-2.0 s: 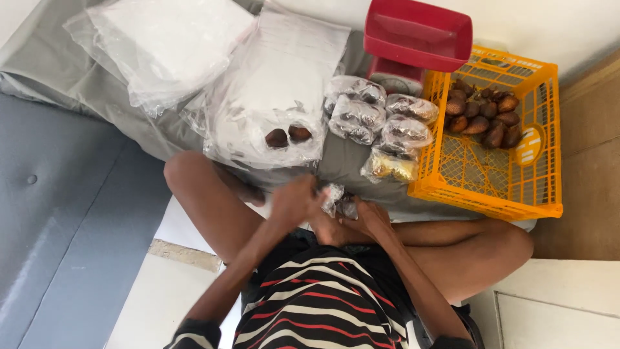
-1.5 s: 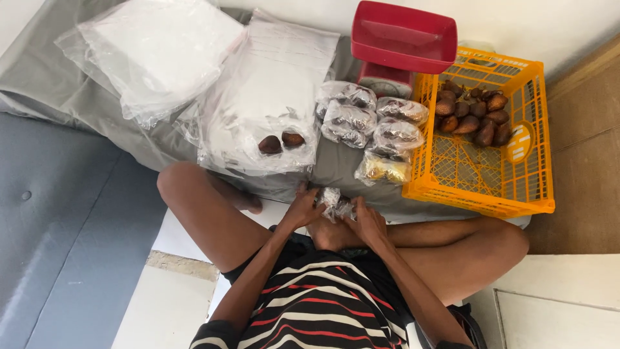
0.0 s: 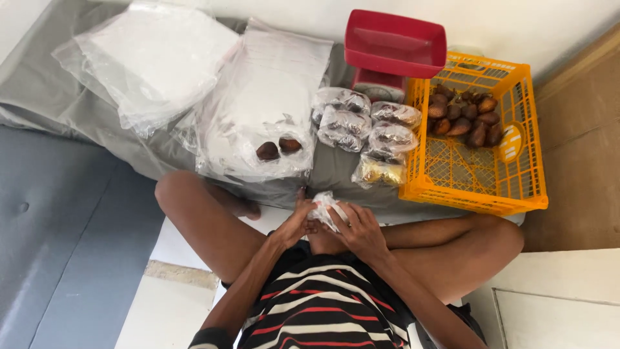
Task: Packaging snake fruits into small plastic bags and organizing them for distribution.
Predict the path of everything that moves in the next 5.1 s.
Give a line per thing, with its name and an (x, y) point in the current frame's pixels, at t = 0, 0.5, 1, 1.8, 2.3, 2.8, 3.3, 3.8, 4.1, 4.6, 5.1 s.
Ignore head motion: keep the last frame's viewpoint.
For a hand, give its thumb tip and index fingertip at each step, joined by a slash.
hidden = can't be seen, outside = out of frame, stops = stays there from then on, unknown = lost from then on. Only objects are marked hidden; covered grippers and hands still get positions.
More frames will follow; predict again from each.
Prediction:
plastic-wrapped snake fruit packet: (326, 210) (335, 213) (334, 187) (339, 155) (335, 154) (338, 160) stops
left hand: (320, 203)/(317, 202) (319, 218)/(325, 202) (326, 192)/(322, 185) (329, 157)/(316, 154) (329, 161)/(316, 150) (332, 170)/(322, 150) (328, 178)/(340, 159) (328, 173)/(336, 159) (333, 167)/(340, 152) (323, 161)/(332, 151) (324, 169)/(346, 159)
right hand: (327, 227)/(329, 208) (335, 224)/(344, 201) (343, 184)/(354, 179) (343, 165)/(363, 154) (337, 174)/(353, 161) (369, 186)/(367, 170) (379, 175)/(370, 164) (376, 182)/(374, 166) (349, 184)/(350, 163) (348, 175)/(347, 158) (381, 178)/(368, 165)

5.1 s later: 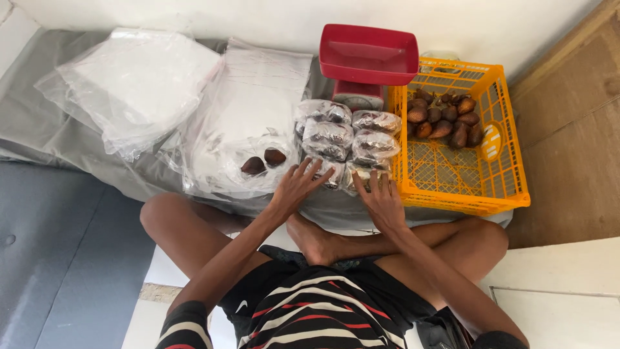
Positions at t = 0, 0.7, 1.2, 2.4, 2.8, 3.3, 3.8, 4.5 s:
left hand: (312, 180)/(333, 169) (315, 173)/(334, 166) (317, 173)/(330, 169) (332, 182)/(336, 167) (334, 188)/(336, 168) (347, 193)/(355, 178) (345, 187)/(357, 174) (338, 186)/(329, 165)
right hand: (369, 185)/(356, 173) (360, 186)/(354, 166) (366, 191)/(353, 167) (355, 187)/(356, 177) (354, 194)/(357, 180) (376, 195)/(364, 181) (375, 186)/(368, 180) (352, 197)/(357, 189)

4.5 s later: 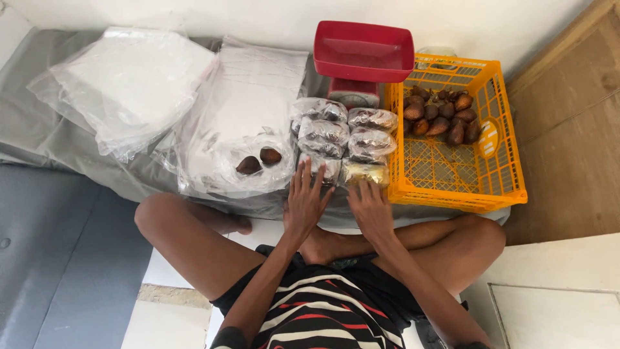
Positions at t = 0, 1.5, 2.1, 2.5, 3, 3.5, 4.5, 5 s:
left hand: (334, 186)/(325, 164) (307, 176)/(313, 168) (306, 170)/(311, 171) (321, 185)/(322, 176) (319, 180)/(325, 174) (326, 186)/(328, 176) (241, 161)/(220, 153) (225, 159)/(209, 163)
right hand: (348, 196)/(354, 188) (329, 187)/(328, 173) (330, 178)/(329, 171) (363, 181)/(360, 175) (368, 179)/(361, 173) (347, 187)/(345, 175) (324, 178)/(329, 169) (270, 158)/(289, 152)

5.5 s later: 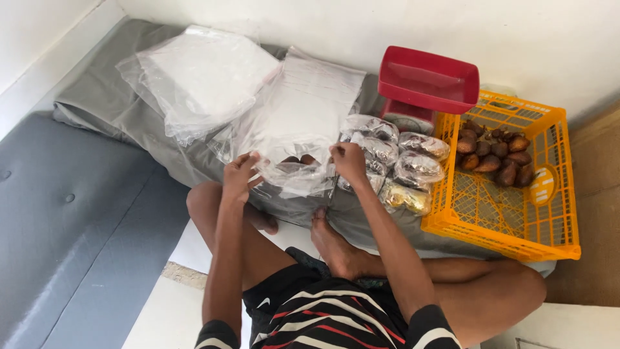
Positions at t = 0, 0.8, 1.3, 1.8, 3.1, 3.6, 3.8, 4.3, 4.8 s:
clear plastic bag: (294, 171) (296, 167) (297, 166) (296, 168) (299, 165) (293, 160) (289, 142) (292, 152) (302, 156)
dark brown snake fruit: (290, 163) (292, 167) (293, 167) (293, 173) (296, 171) (294, 178) (289, 158) (290, 137) (293, 138)
reddish-brown snake fruit: (308, 161) (313, 167) (312, 167) (313, 172) (316, 170) (318, 177) (312, 157) (310, 139) (313, 140)
left hand: (256, 155)/(254, 154) (248, 158)/(254, 160) (260, 156)/(250, 148) (252, 157)/(247, 155) (256, 158)/(252, 155) (247, 137)/(243, 139) (243, 121)/(240, 119) (260, 148)/(258, 141) (278, 154)/(267, 156)
right hand: (330, 148)/(330, 148) (335, 154)/(334, 162) (338, 162)/(346, 159) (337, 160)/(340, 156) (345, 158)/(352, 152) (342, 149)/(346, 144) (333, 130)/(338, 124) (324, 148)/(327, 140) (329, 152)/(338, 150)

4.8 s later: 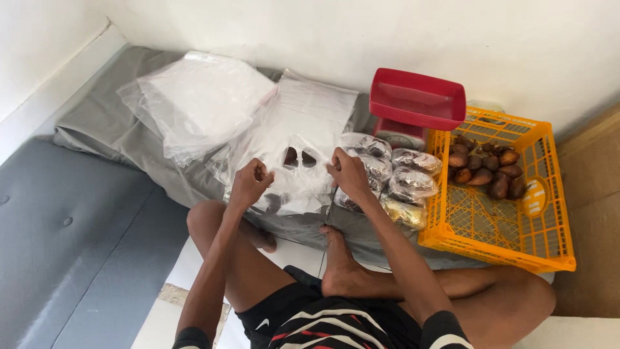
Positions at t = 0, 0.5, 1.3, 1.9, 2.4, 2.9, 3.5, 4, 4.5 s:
clear plastic bag: (298, 174) (289, 167) (290, 165) (295, 170) (297, 167) (304, 167) (308, 166) (305, 165) (293, 163)
dark brown snake fruit: (290, 157) (288, 174) (286, 152) (290, 155) (287, 156) (284, 160) stops
reddish-brown snake fruit: (309, 159) (313, 173) (309, 151) (309, 155) stops
left hand: (275, 173)/(264, 175) (236, 148)/(232, 149) (252, 152)/(240, 152) (272, 172)/(263, 172) (251, 161)/(248, 160) (266, 156)/(266, 144) (273, 151)/(274, 148) (273, 144)/(266, 143) (239, 151)/(236, 149)
right hand: (325, 170)/(333, 168) (342, 149)/(342, 141) (322, 158)/(329, 155) (323, 165)/(330, 164) (346, 157)/(349, 151) (334, 146)/(343, 149) (337, 146)/(343, 147) (335, 152)/(338, 146) (348, 151)/(352, 149)

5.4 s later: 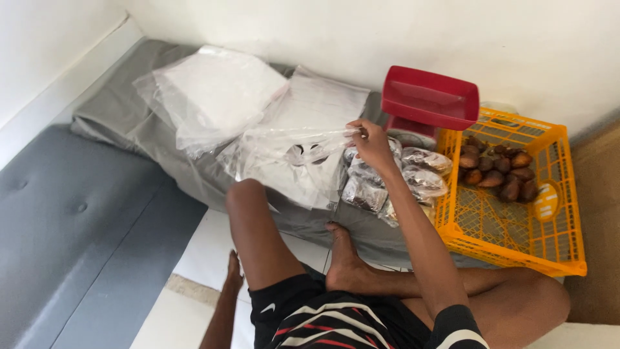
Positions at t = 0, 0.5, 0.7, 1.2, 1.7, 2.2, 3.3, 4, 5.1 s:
clear plastic bag: (293, 151) (297, 149) (297, 148) (297, 150) (297, 150) (299, 152) (300, 147) (303, 150) (304, 159)
dark brown snake fruit: (294, 153) (294, 153) (294, 153) (294, 153) (294, 153) (294, 153) (295, 136) stops
reddish-brown snake fruit: (318, 153) (318, 153) (318, 153) (318, 153) (318, 153) (318, 153) (320, 134) stops
left hand: (217, 229)/(214, 234) (216, 242)/(219, 248) (213, 249)/(220, 255) (217, 257)/(228, 259) (186, 192)/(187, 186) (257, 123)/(245, 126) (251, 127)/(249, 122) (253, 145)/(246, 143) (249, 167)/(239, 164)
right hand: (355, 134)/(347, 125) (357, 132)/(350, 126) (359, 132)/(351, 125) (358, 134)/(351, 126) (356, 132)/(361, 127) (348, 130)/(354, 134) (352, 135)/(354, 129) (358, 142)/(366, 139) (358, 162)/(363, 162)

